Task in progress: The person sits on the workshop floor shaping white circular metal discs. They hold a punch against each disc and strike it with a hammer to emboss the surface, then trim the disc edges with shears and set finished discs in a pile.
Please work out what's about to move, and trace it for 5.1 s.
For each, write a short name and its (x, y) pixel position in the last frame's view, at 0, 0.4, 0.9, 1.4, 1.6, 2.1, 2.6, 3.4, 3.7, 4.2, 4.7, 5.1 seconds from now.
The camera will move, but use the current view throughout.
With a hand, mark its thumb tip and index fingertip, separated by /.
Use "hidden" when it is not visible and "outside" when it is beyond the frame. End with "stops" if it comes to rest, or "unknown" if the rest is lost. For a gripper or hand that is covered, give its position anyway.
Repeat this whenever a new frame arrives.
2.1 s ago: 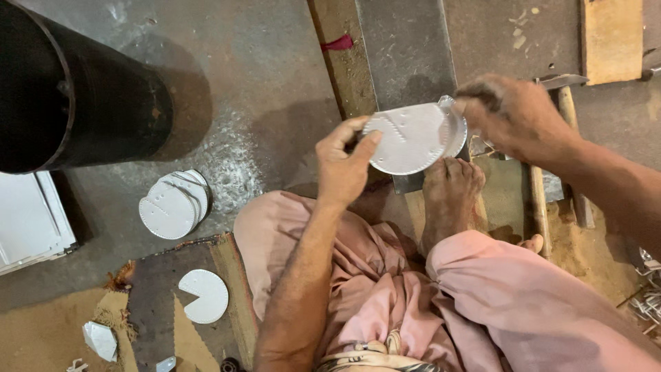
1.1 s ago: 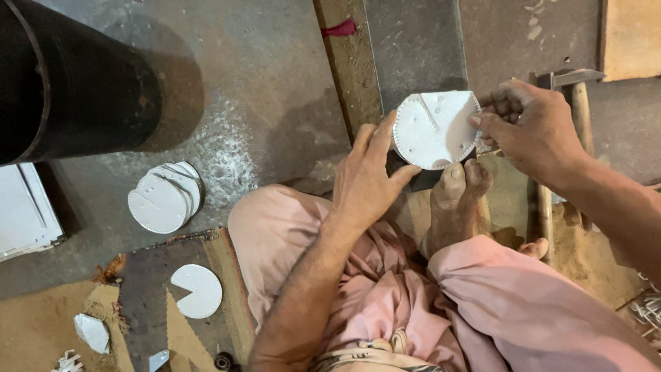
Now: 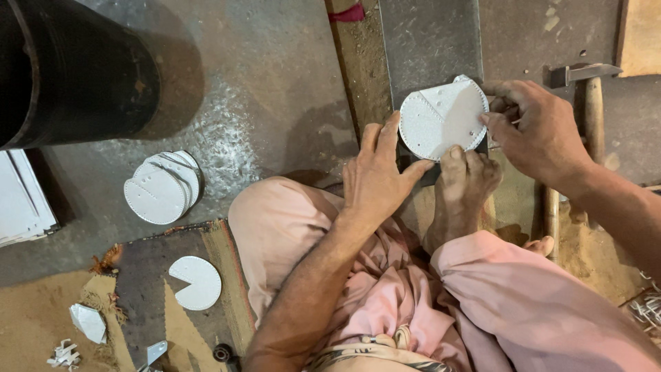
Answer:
white metal disc with one flat edge: (442, 121) (454, 126) (442, 155) (441, 152) (450, 154) (466, 164) (445, 138) (422, 109) (432, 118) (435, 119) (437, 119) (446, 119)
notched metal disc with dotted rim: (464, 82) (453, 131) (441, 165) (440, 158) (451, 163) (470, 172) (525, 355) hidden hidden hidden hidden hidden
left hand: (427, 163)/(393, 116) (408, 141)/(400, 127) (410, 160)/(427, 137) (420, 160)/(421, 144) (423, 161)/(425, 146) (418, 173)/(425, 160) (434, 237)/(457, 232) (395, 117)/(379, 79) (406, 130)/(387, 95) (419, 153)/(385, 97) (356, 99)/(338, 75) (408, 100)/(400, 67)
right hand: (486, 118)/(491, 92) (502, 117)/(507, 95) (488, 163)/(460, 130) (494, 155)/(471, 124) (488, 153)/(471, 115) (488, 156)/(477, 133) (565, 225)/(570, 212) (458, 89)/(464, 70) (460, 97)/(471, 71) (461, 96)/(466, 73) (459, 97)/(467, 72) (453, 98)/(472, 69)

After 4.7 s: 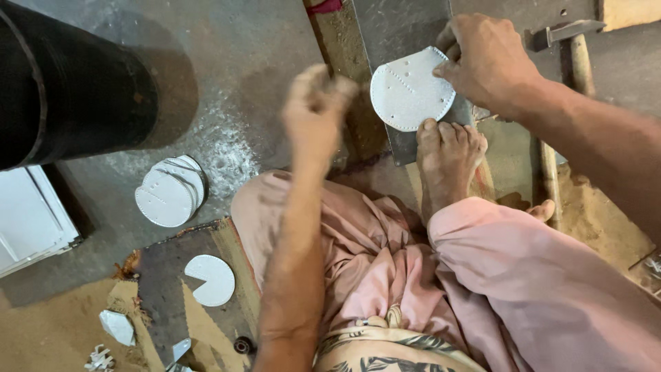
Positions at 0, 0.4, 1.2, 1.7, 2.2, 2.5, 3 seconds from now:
steel punch: hidden (374, 74) (433, 91) (442, 97) (417, 59) (378, 95) (395, 109)
hammer with light wooden handle: (549, 165) (549, 165) (551, 161) (625, 118) (497, 109) (489, 108) (593, 164)
left hand: (338, 84)/(320, 64) (386, 78)/(376, 48) (451, 102)/(451, 77) (453, 109)/(457, 86) (427, 63)/(432, 48) (392, 99)/(395, 84) (402, 117)/(402, 98)
right hand: (439, 71)/(445, 45) (434, 73)/(450, 43) (537, 156)/(562, 161) (555, 145)/(572, 137) (499, 130)/(529, 118) (494, 130)/(522, 116) (489, 125)/(516, 111)

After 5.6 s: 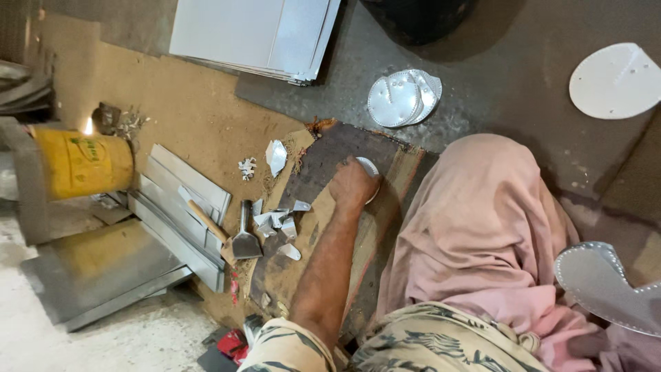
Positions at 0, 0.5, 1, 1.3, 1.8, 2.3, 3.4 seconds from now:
notched metal disc with dotted rim: hidden hidden (645, 237) (645, 219) outside outside outside
white metal disc with wedge notch: (367, 176) (359, 182) (426, 167) (593, 185) (451, 98) (462, 112) hidden
left hand: (380, 175)/(352, 162) (373, 177)/(350, 154) (386, 172)/(412, 121) (563, 210)/(629, 134) (550, 208)/(598, 139) (460, 96)/(459, 74) (547, 226)/(545, 147)

